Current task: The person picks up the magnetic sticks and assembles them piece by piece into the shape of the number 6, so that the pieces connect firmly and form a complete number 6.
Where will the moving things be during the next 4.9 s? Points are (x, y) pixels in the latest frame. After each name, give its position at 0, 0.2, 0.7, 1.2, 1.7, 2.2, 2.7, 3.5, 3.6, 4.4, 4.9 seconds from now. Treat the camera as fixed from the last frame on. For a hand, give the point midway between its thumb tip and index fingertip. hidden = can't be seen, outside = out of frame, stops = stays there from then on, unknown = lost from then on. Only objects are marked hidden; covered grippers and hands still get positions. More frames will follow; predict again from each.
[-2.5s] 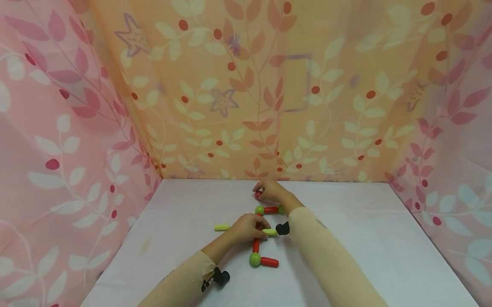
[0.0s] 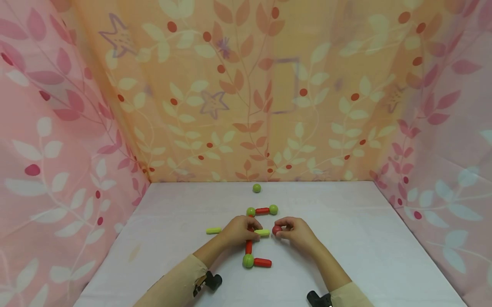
yellow-green magnetic stick: (214, 231) (214, 231) (214, 231) (214, 231) (214, 231) (214, 231) (214, 230) (219, 227) (224, 225) (266, 242) (269, 247)
left hand: (260, 236) (261, 236) (261, 237) (261, 235) (239, 221) (211, 225) (207, 233) (215, 230) (219, 228) (261, 243) (264, 251)

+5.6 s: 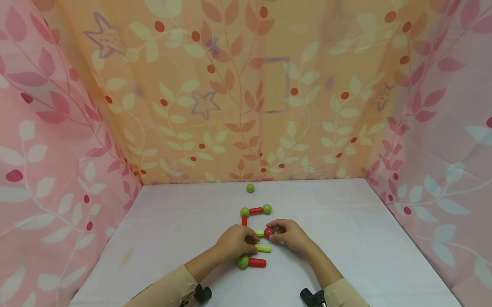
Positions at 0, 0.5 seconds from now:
left hand: (258, 250) (254, 235)

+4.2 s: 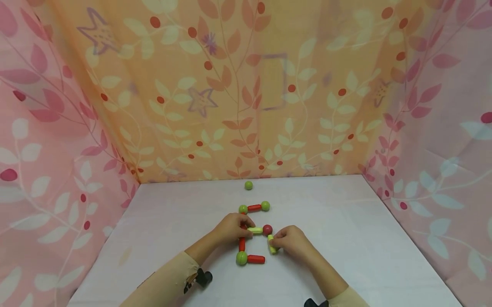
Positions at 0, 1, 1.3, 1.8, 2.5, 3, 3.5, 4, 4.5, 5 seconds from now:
left hand: (253, 233) (252, 232) (251, 231) (254, 256) (253, 264) stops
right hand: (271, 246) (266, 243) (267, 243) (267, 243) (267, 244) (267, 246) (272, 245) (268, 197) (251, 180) (247, 184)

